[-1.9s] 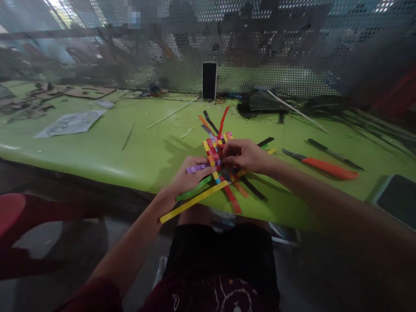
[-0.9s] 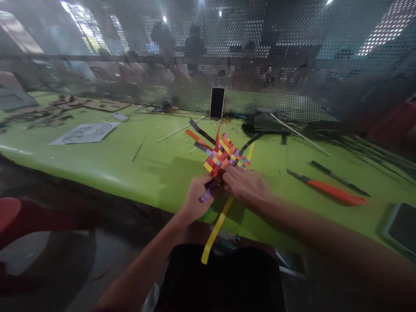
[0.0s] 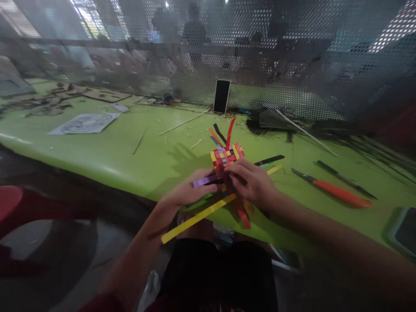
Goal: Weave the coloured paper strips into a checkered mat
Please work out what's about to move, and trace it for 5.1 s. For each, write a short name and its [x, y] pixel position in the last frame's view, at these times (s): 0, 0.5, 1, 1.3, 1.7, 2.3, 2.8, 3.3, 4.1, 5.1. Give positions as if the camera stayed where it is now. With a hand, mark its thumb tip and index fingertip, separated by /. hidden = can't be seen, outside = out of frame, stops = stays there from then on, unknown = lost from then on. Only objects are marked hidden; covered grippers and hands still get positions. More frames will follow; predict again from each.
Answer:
multicoloured woven paper mat: [228, 171] [223, 175] [223, 178] [221, 179] [218, 176] [219, 175] [223, 173] [223, 169] [222, 174] [222, 173]
left hand: [221, 186]/[224, 182] [217, 182]/[214, 183] [213, 192]/[215, 186] [215, 200]/[218, 192] [204, 187]/[209, 183] [207, 178]/[211, 168] [215, 170]/[215, 169] [216, 168]/[218, 166] [217, 170]/[216, 171] [216, 171]/[217, 170]
right hand: [232, 175]/[224, 172] [224, 183]/[214, 178] [219, 182]/[213, 182] [216, 181]/[216, 180] [213, 176]/[213, 177] [216, 180]/[210, 180] [220, 176]/[216, 173] [220, 172]/[214, 168] [219, 172]/[226, 173] [220, 169]/[222, 165]

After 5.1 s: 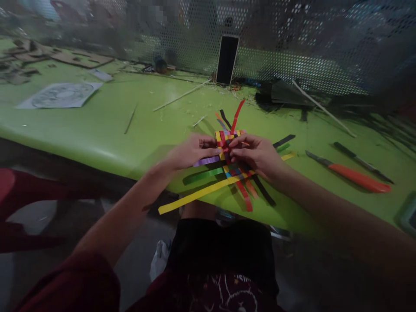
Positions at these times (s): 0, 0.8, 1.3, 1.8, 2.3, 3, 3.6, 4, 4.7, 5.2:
multicoloured woven paper mat: [232, 156] [235, 157] [234, 156] [246, 164] [231, 163] [233, 163] [232, 163] [225, 162] stops
left hand: [226, 155]/[225, 152] [223, 160]/[224, 154] [224, 155]/[220, 144] [219, 168]/[229, 168] [239, 180]/[242, 176] [221, 177]/[226, 169] [227, 181]/[233, 173] [230, 190]/[232, 185] [226, 192]/[235, 187] [225, 194]/[234, 186]
right hand: [230, 151]/[233, 147] [236, 166]/[227, 160] [236, 166]/[225, 159] unknown

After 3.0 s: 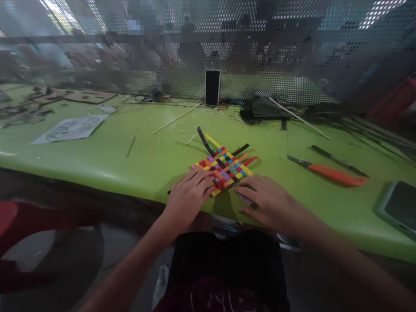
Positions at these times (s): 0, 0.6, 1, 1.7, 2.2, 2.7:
left hand: [212, 185]/[216, 178] [217, 189]/[223, 181] [220, 196]/[222, 192] [216, 198]/[224, 194] [215, 200]/[223, 193] [217, 208]/[219, 199]
right hand: [241, 201]/[234, 189] [241, 187]/[233, 190] [226, 175]/[226, 178] [225, 175]/[223, 176] stops

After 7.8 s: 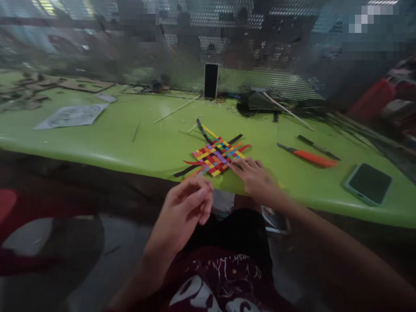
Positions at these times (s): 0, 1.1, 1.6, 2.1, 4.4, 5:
right hand: [244, 176]/[228, 165] [243, 176]/[227, 166] [237, 174]/[229, 169] [237, 176]/[226, 169] [266, 201]/[249, 189] [239, 178]/[225, 170]

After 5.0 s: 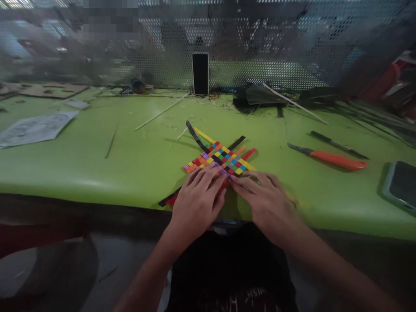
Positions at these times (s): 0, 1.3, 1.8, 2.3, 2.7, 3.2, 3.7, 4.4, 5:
multicoloured woven paper mat: [218, 166] [216, 168] [226, 158] [225, 164] [228, 170] [219, 174] [218, 173] [212, 183] [212, 183]
left hand: [223, 188]/[228, 174] [204, 188]/[212, 174] [198, 162]/[195, 151] [216, 166]/[214, 164] [220, 173]/[219, 170] [224, 177]/[220, 167] [219, 167]/[212, 161] [224, 198]/[226, 194] [220, 200]/[223, 192]
right hand: [247, 195]/[229, 185] [229, 175]/[220, 162] [250, 162]/[244, 155] [265, 162]/[261, 150] [252, 162]/[246, 170] [242, 162]/[242, 174] [241, 163]/[252, 182] [226, 180]/[224, 175] [229, 176]/[231, 172]

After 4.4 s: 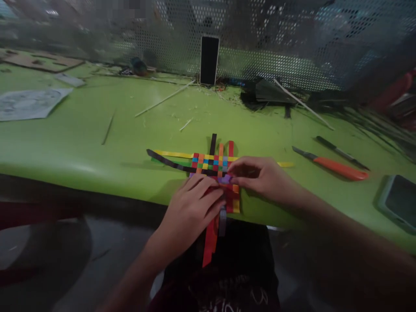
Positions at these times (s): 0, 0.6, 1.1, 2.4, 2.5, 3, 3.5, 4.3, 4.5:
left hand: [226, 198]/[228, 193] [221, 199]/[225, 191] [221, 198]/[224, 194] [219, 199]/[223, 194] [218, 198]/[221, 195] [216, 198]/[218, 198] [213, 176]/[217, 176] [207, 180]/[210, 178] [202, 180]/[206, 180]
right hand: [230, 180]/[228, 175] [233, 177]/[235, 172] [231, 178]/[231, 181] [227, 179]/[224, 181] [228, 178]/[225, 180] [228, 178]/[222, 182] [235, 180]/[230, 182] [234, 185]/[224, 183] [243, 187]/[223, 184]

